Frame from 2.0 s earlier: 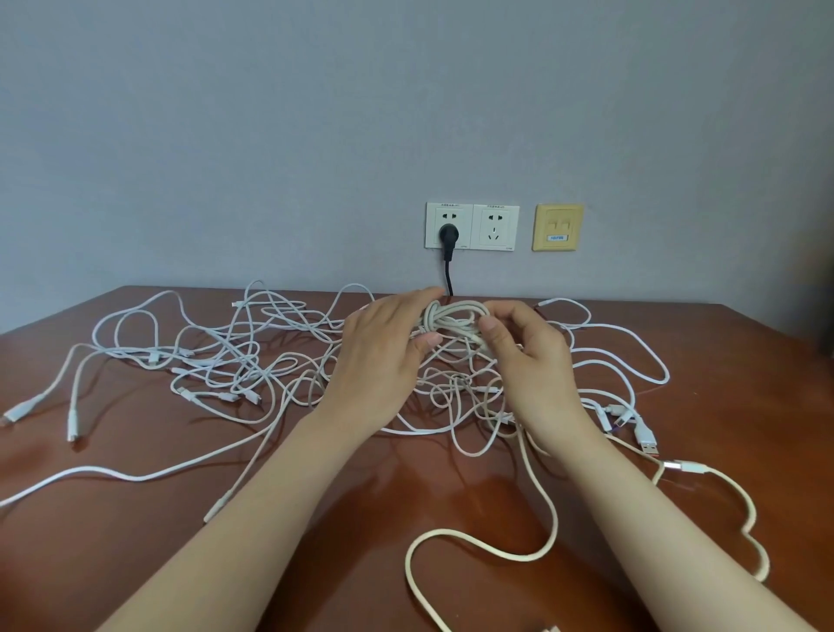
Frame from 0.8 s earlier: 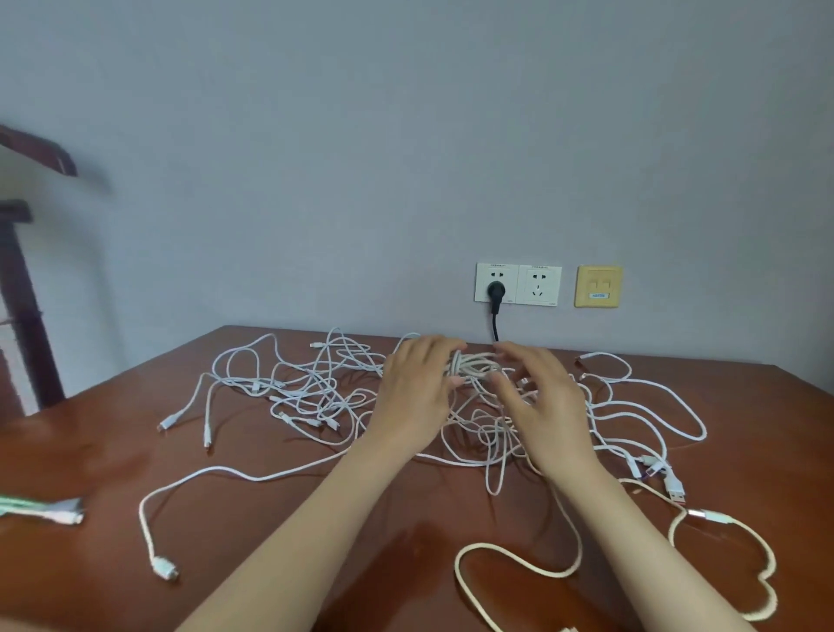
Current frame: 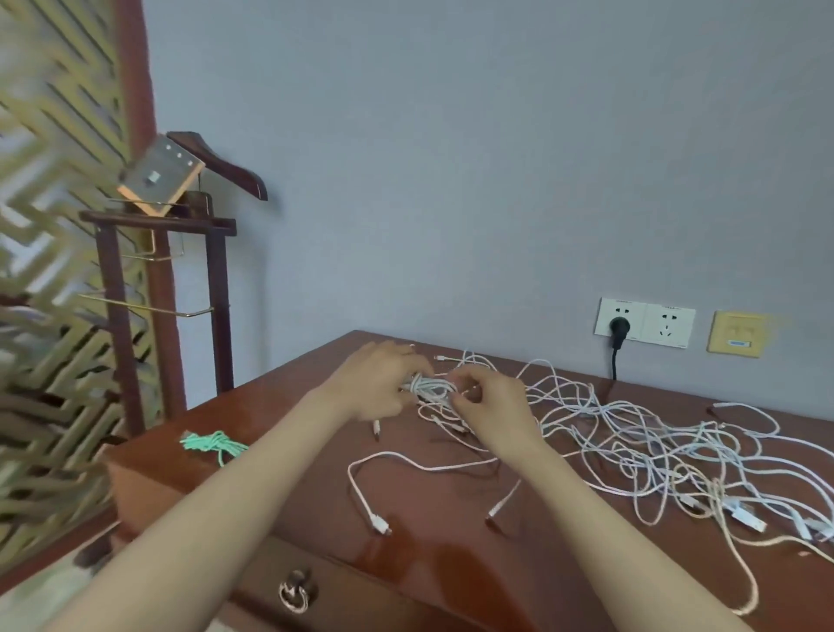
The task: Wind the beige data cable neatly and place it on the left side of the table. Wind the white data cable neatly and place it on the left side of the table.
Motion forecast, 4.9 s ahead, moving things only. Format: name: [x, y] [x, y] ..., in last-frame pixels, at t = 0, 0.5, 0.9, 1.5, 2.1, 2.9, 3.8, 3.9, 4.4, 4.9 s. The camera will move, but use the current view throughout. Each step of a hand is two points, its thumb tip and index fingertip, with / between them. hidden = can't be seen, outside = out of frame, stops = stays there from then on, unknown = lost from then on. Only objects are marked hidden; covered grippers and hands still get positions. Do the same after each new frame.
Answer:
coiled beige data cable: [430, 388] [298, 401] [267, 422] [261, 431] [261, 431] [261, 431] hidden hidden hidden hidden
white USB data cable: [430, 468] [430, 468] [430, 468] [375, 454] [477, 378] [616, 406] [597, 435] [593, 437] [609, 428] [588, 444]
white cable with Lightning plug: [511, 493] [511, 493] [511, 493] [511, 493] [511, 493] [627, 550] [634, 571] [630, 576] [631, 572] [599, 566]
left hand: [423, 392]/[436, 368] [282, 396]/[303, 388] [248, 413]/[268, 406] [303, 416]/[329, 413] [457, 365]/[475, 385] [587, 350]/[618, 350] [580, 385]/[604, 396] [580, 388]/[603, 397] [577, 391]/[592, 410] [558, 389]/[577, 405]
right hand: [452, 395]/[443, 379] [332, 423]/[304, 407] [326, 459]/[309, 439] [383, 454]/[374, 444] [483, 367]/[477, 387] [623, 428]/[629, 465] [604, 477]/[619, 495] [597, 470]/[599, 484] [603, 437]/[604, 461] [581, 454]/[597, 487]

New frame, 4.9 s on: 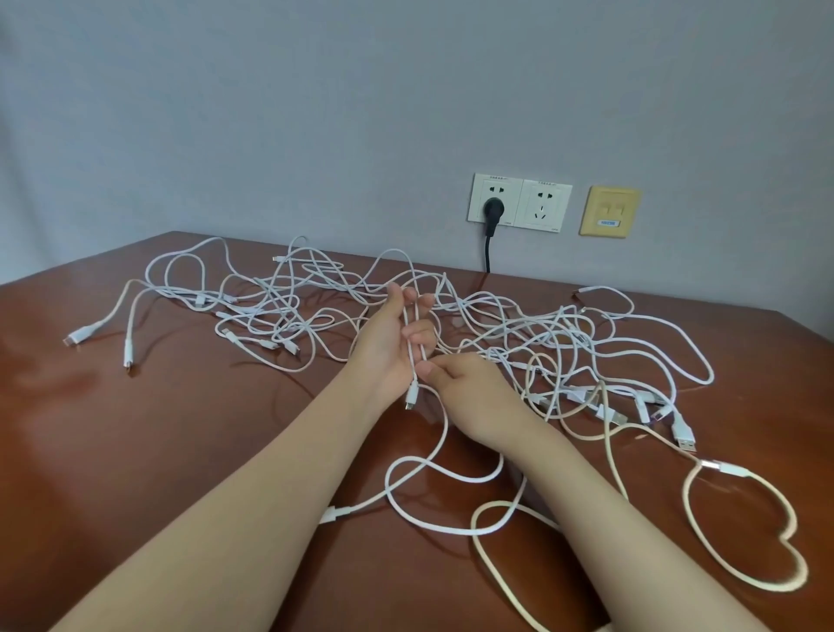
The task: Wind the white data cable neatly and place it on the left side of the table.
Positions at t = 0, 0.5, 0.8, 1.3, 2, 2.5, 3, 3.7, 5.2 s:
white USB data cable: [421, 345] [420, 343] [415, 343] [418, 344] [440, 356] [494, 362] [481, 362] [455, 346] [449, 348]
white cable with Lightning plug: [437, 485] [438, 478] [451, 471] [487, 463] [530, 452] [581, 449] [604, 456] [596, 512] [542, 460]
left hand: [395, 279]/[414, 296] [407, 271]/[432, 266] [397, 269]/[418, 263] [393, 275]/[410, 277] [456, 292]/[475, 298] [508, 302]/[525, 341] [506, 338]/[521, 347] [463, 310]/[478, 316] [440, 286]/[467, 293]
right hand: [416, 359]/[431, 399] [403, 377]/[408, 399] [405, 365]/[425, 367] [454, 362]/[452, 368] [443, 343]/[436, 337] [506, 317]/[500, 303] [493, 328]/[482, 325] [521, 339]/[499, 333] [438, 355]/[434, 351]

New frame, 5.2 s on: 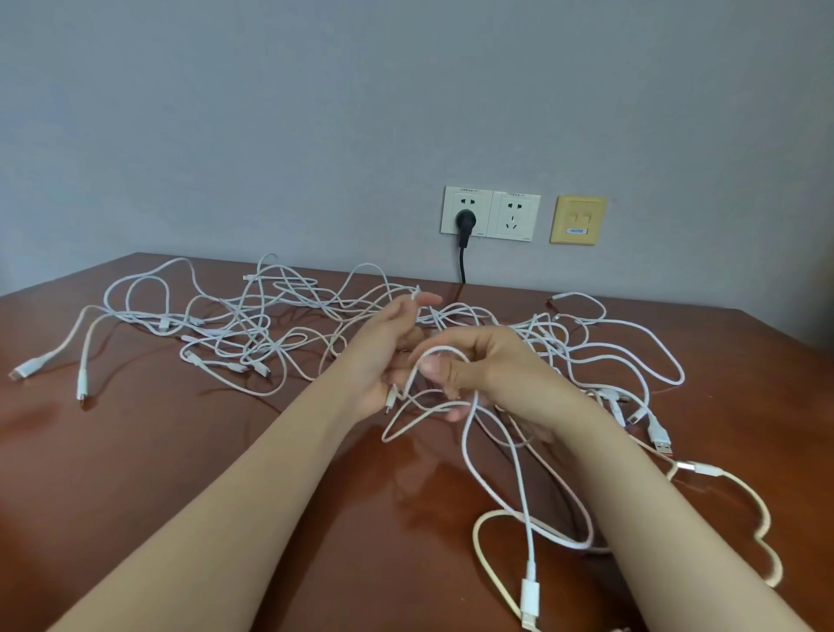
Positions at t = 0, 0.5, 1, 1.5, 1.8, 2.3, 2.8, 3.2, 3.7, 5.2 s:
white USB data cable: [424, 362] [456, 362] [454, 358] [463, 362] [461, 364] [439, 335] [430, 341] [435, 339] [392, 352] [458, 348]
white cable with Lightning plug: [517, 476] [538, 455] [555, 444] [552, 441] [445, 418] stops
right hand: [411, 371]/[405, 368] [459, 322]/[456, 321] [470, 331]/[470, 331] [468, 322]/[462, 340] [471, 320]/[479, 341] [486, 327]/[473, 332] [446, 341]/[449, 348] [443, 342]/[444, 363] [437, 350]/[452, 371] [501, 320]/[493, 318]

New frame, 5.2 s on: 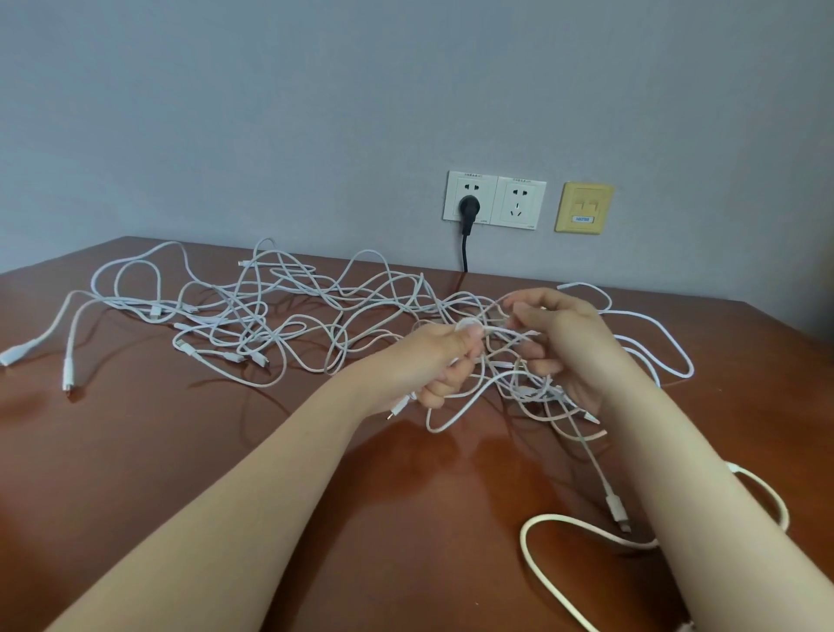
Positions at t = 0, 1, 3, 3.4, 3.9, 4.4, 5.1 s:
white USB data cable: [467, 339] [440, 301] [468, 333] [451, 304] [435, 298] [417, 295] [454, 313]
left hand: [484, 319]/[472, 353] [438, 279]/[452, 308] [512, 328]/[490, 358] [465, 288]/[460, 322] [449, 283]/[443, 315] [430, 267]/[455, 289] [460, 286]/[475, 316]
right hand: [511, 310]/[504, 308] [460, 315]/[457, 362] [482, 325]/[494, 323] [485, 302]/[481, 335] [474, 305]/[472, 332] [487, 292]/[473, 340] [464, 328]/[458, 298]

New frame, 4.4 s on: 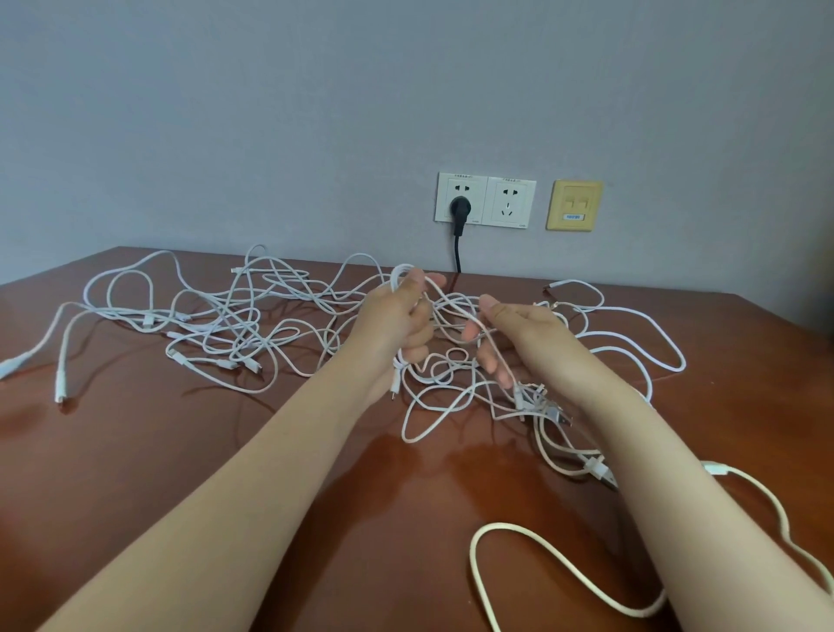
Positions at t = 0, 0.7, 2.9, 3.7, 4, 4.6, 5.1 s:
white USB data cable: [407, 297] [444, 314] [497, 341] [448, 341] [497, 337] [445, 280] [447, 312]
left hand: [419, 269]/[444, 290] [449, 287]/[464, 317] [495, 337]/[501, 360] [420, 341]/[430, 363] [469, 332]/[474, 362] [424, 280]/[449, 305] [428, 301]/[426, 321]
right hand: [476, 292]/[462, 340] [454, 329]/[447, 299] [520, 286]/[537, 329] [488, 297]/[497, 331] [518, 276]/[524, 311] [462, 321]/[470, 346] [449, 318]/[455, 333]

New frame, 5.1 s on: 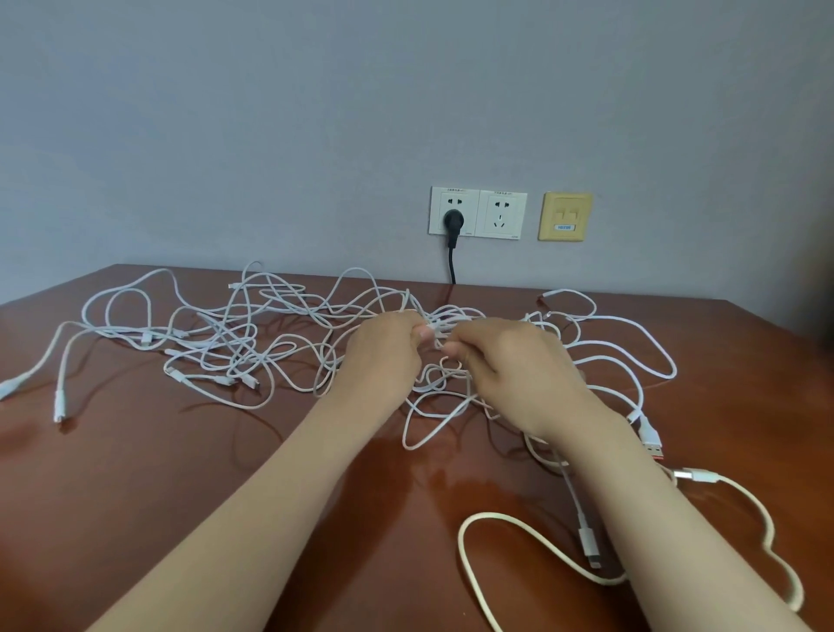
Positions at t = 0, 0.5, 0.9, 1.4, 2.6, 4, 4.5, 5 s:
white USB data cable: [440, 326] [498, 343] [449, 304] [445, 323] [439, 302] [495, 350] [468, 356] [462, 341]
left hand: [422, 315]/[420, 334] [474, 333]/[483, 351] [424, 302]/[445, 326] [432, 319]/[436, 317] [415, 294]/[419, 293] [512, 342]/[506, 330] [457, 303]/[461, 323] [456, 326]/[457, 333]
right hand: [441, 332]/[448, 347] [494, 328]/[495, 331] [450, 331]/[452, 351] [450, 342]/[450, 344] [447, 341]/[435, 331] [486, 313]/[494, 317] [456, 327]/[465, 329] [458, 348]/[476, 352]

